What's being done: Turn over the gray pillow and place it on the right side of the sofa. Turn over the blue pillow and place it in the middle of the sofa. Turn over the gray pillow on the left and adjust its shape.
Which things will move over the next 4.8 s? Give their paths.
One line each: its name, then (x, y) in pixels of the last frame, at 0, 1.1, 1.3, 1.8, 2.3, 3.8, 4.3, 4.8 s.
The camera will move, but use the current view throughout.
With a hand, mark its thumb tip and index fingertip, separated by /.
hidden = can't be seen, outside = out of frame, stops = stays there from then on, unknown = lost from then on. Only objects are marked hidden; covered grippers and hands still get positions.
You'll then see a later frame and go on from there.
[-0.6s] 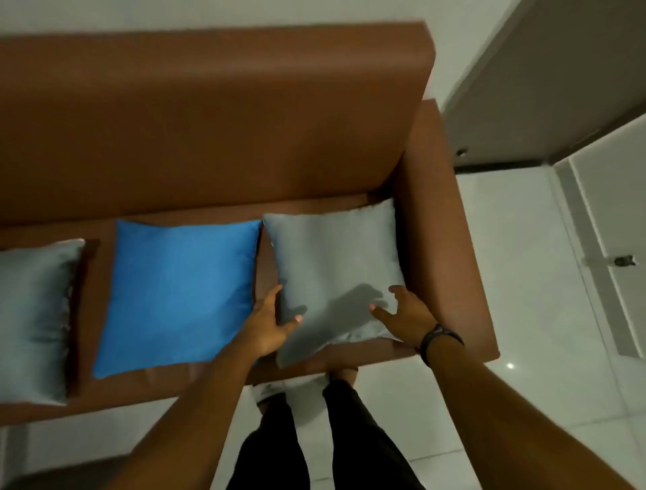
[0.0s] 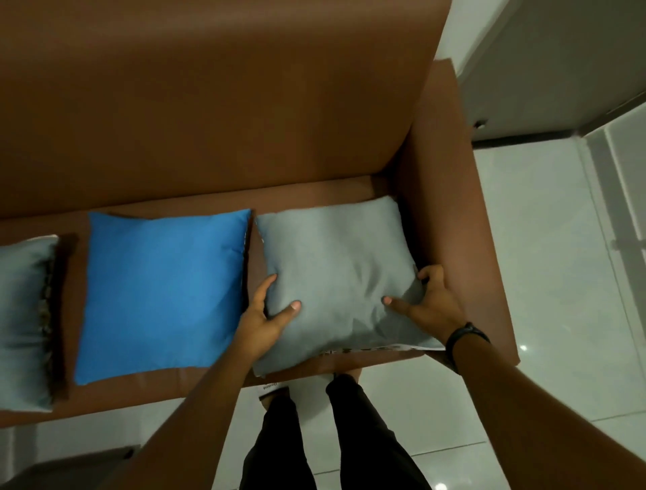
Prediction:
gray and cream floral pillow: (339, 278) (329, 166) (332, 167) (354, 162) stops
blue pillow with fan pattern: (164, 291) (164, 291) (164, 291) (164, 291) (126, 294) (129, 169) (123, 181) (123, 181)
left hand: (299, 300)/(277, 273) (298, 214)/(283, 153) (311, 214)/(324, 154) (165, 301)/(125, 269) (53, 318)/(66, 298) (102, 256)/(83, 194) outside outside
right hand: (384, 302)/(416, 280) (398, 203)/(405, 149) (387, 208)/(375, 159) (238, 331)/(252, 304) (185, 316)/(213, 298) (152, 241)/(120, 184) (19, 369)/(23, 357) outside

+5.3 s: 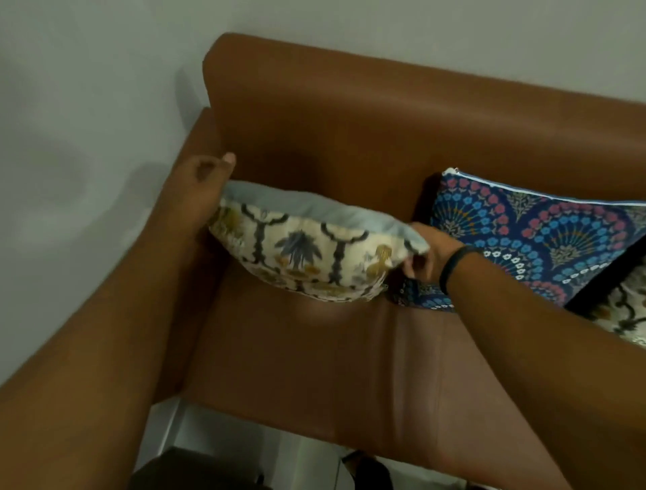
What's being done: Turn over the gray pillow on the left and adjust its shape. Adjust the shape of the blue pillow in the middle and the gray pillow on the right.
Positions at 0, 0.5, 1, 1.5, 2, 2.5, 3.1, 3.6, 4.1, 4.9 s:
gray and cream floral pillow: (624, 308) (624, 308) (624, 308) (624, 308) (624, 308) (624, 308) (624, 308) (624, 308) outside outside
blue pillow with fan pattern: (530, 248) (530, 248) (530, 248) (530, 248) (530, 248) (530, 248) (501, 242) (489, 241) (475, 243) (475, 243)
gray and cream floral pillow: (313, 245) (323, 201) (328, 204) (276, 208) (261, 219) (269, 214) stops
left hand: (233, 153)/(231, 167) (338, 254)/(332, 193) (305, 247)/(290, 179) (270, 256)/(193, 236) (272, 266)/(206, 249) (327, 286)/(287, 269) (469, 278)/(414, 226) (467, 285)/(413, 247) outside outside
right hand: (400, 235)/(396, 246) (333, 252)/(346, 203) (349, 252)/(381, 197) (320, 228)/(308, 159) (331, 203)/(269, 156) (410, 244)/(459, 215) (558, 257)/(607, 231) (546, 251)/(594, 201) outside outside

